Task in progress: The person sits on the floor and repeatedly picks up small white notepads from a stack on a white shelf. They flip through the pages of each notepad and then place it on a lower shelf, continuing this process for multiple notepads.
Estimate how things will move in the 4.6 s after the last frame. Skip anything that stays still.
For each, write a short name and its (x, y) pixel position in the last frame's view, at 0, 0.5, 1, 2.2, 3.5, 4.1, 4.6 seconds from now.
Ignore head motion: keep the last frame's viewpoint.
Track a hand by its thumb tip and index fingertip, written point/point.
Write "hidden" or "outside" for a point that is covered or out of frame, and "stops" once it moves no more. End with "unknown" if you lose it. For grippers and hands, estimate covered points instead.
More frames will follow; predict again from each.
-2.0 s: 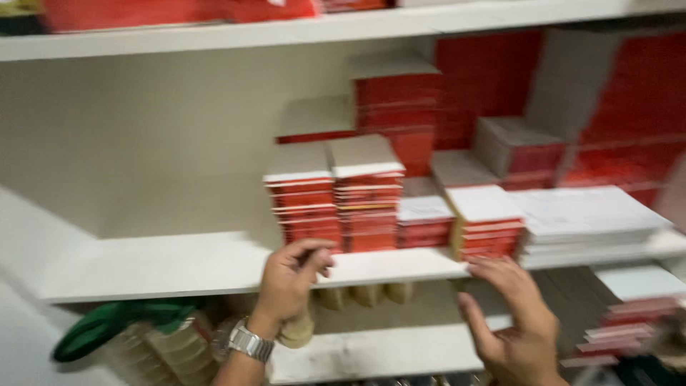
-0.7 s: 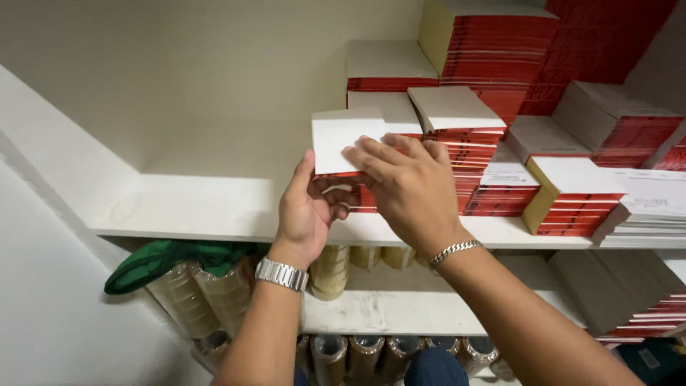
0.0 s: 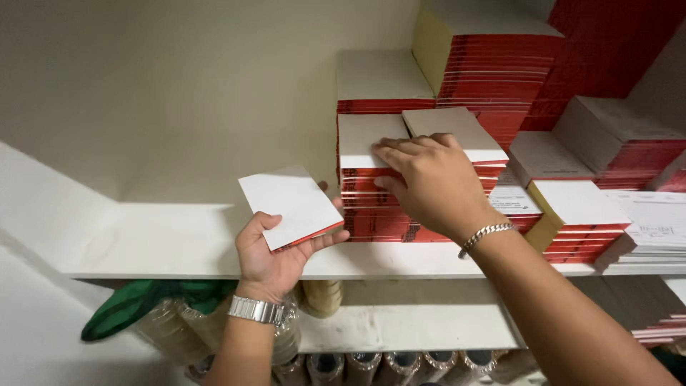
small white notepads with red spines: (290, 207) (298, 221) (293, 212) (302, 200) (292, 229) (315, 249) (339, 266)
left hand: (276, 219)/(311, 185) (274, 207)/(308, 200) (260, 190)/(300, 197) (267, 169)/(313, 178) (275, 239)/(254, 209) (294, 257)/(291, 222) (305, 228)/(310, 216)
right hand: (381, 184)/(378, 156) (382, 171)/(375, 152) (377, 170)/(371, 150) (327, 224)/(315, 215) (324, 227)/(329, 208) (344, 250)/(342, 213) (374, 265)/(370, 240)

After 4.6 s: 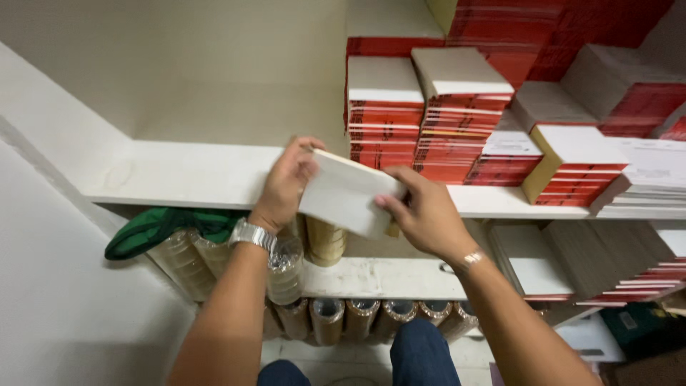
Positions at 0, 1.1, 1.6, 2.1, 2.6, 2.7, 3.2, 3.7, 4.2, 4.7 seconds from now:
small white notepads with red spines: (349, 194) (368, 275) stops
small white notepads with red spines: (384, 80) (384, 80) (384, 80) (384, 80) (384, 80) (384, 80) (386, 81) (368, 93) (334, 115) (312, 144)
left hand: (319, 158)/(323, 150) (313, 166)/(312, 176) (316, 167)/(313, 177) (316, 167)/(314, 177) (315, 161)/(320, 161) (317, 155)/(322, 152) (363, 105)/(358, 102) (342, 93)/(341, 107) (328, 119)/(327, 113) (298, 145)/(302, 142)
right hand: (383, 199)/(379, 177) (375, 284)/(388, 286) (374, 288)/(387, 283) (360, 247)/(357, 247) (382, 114)/(382, 91) (390, 106)/(381, 100) (379, 118)/(379, 97) (374, 118)/(368, 114) (413, 132)/(387, 88) (368, 126)/(368, 94)

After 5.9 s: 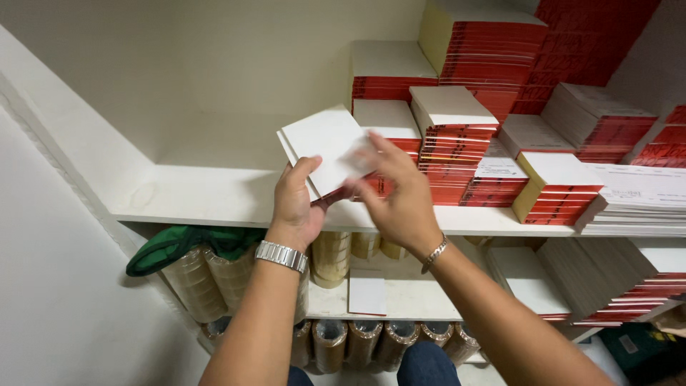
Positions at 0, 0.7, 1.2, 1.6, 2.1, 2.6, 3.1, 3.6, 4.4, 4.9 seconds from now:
small white notepads with red spines: (327, 153) (342, 197) (344, 197) (370, 217) (398, 305) (371, 289) (367, 290) (367, 284) (361, 282) (372, 292)
left hand: (320, 155)/(318, 149) (325, 202)/(317, 178) (328, 209)/(320, 184) (362, 219)/(358, 201) (335, 188)/(330, 194) (328, 190)/(323, 198) stops
right hand: (347, 180)/(349, 158) (366, 201)/(374, 184) (373, 198)/(375, 178) (397, 238)/(397, 219) (413, 320)/(412, 325) (378, 297)/(385, 302) (375, 306)/(388, 304) (362, 304)/(394, 296) (346, 315)/(383, 284) unknown

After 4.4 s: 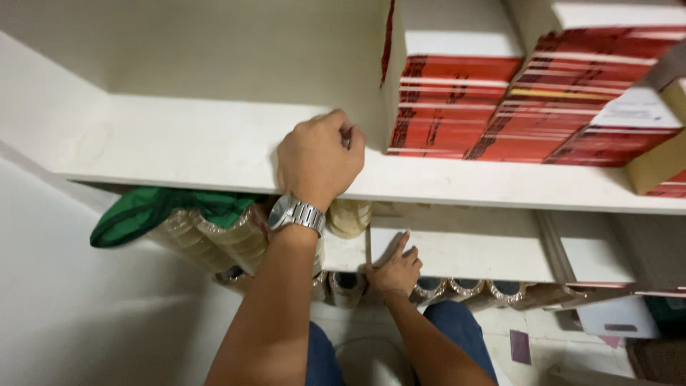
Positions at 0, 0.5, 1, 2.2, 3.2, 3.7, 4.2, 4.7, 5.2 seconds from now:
small white notepads with red spines: (387, 242) (402, 261) stops
small white notepads with red spines: (600, 13) (600, 13) (600, 13) outside (566, 22) (495, 45) (462, 53) outside (462, 146)
left hand: (354, 130)/(346, 143) (349, 135)/(345, 143) (357, 136)/(350, 141) (373, 115)/(375, 118) (523, 36)/(480, 24) (451, 60)/(442, 45) (426, 51)/(424, 50) (452, 22)/outside (443, 167)/(419, 145)

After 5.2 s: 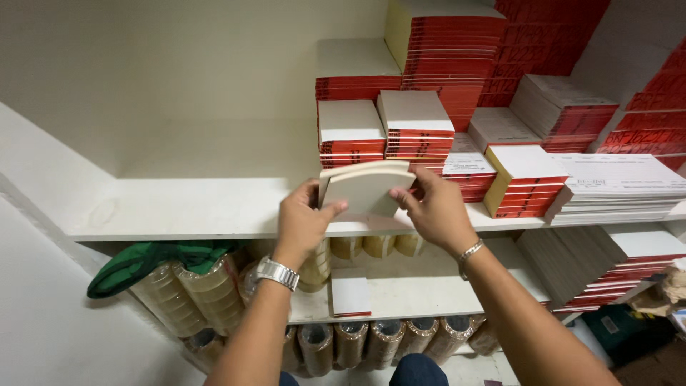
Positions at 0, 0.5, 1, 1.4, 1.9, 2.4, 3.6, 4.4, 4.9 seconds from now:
small white notepads with red spines: (366, 193) (365, 202) (369, 251) (372, 314) (350, 296) stops
left hand: (356, 207)/(339, 195) (345, 214)/(343, 190) (321, 205)/(342, 193) (321, 199)/(326, 206) (324, 205)/(322, 210) (328, 204)/(321, 210) (327, 206)/(327, 210) (329, 204)/(326, 207) (314, 175)/(321, 189)
right hand: (394, 194)/(400, 176) (394, 199)/(392, 176) (406, 253)/(395, 242) (393, 321)/(388, 316) (362, 309)/(367, 309) (355, 302)/(369, 302) (374, 288)/(381, 292) (355, 153)/(360, 130) (352, 135)/(363, 135)

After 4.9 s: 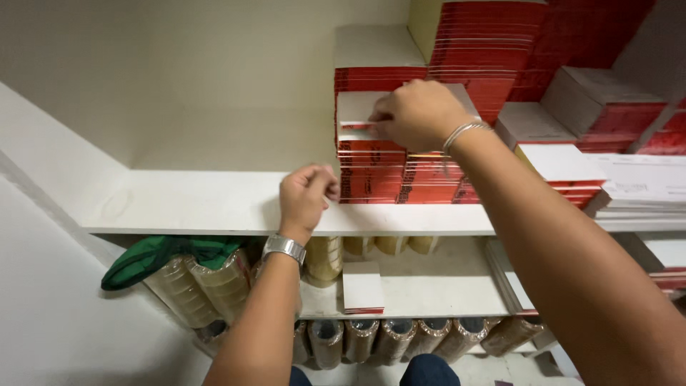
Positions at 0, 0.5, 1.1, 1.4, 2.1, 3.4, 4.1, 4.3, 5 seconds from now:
small white notepads with red spines: (366, 110) (335, 132) (288, 138) (293, 142) (292, 134) (337, 193) (382, 285) (386, 293) (365, 285)
left hand: (328, 167)/(336, 181) (323, 124)/(343, 144) (276, 142)/(278, 134) (281, 146)/(283, 139) (287, 127)/(293, 133) (322, 208)/(305, 179) (306, 201)/(322, 204) (312, 197)/(323, 203) (317, 197)/(318, 203)
right hand: (369, 126)/(381, 127) (350, 151)/(365, 150) (370, 147)/(377, 125) (371, 139)/(378, 125) (316, 159)/(320, 135) (371, 191)/(368, 176) (418, 283)/(413, 278) (407, 299)/(406, 297) (375, 294)/(377, 298)

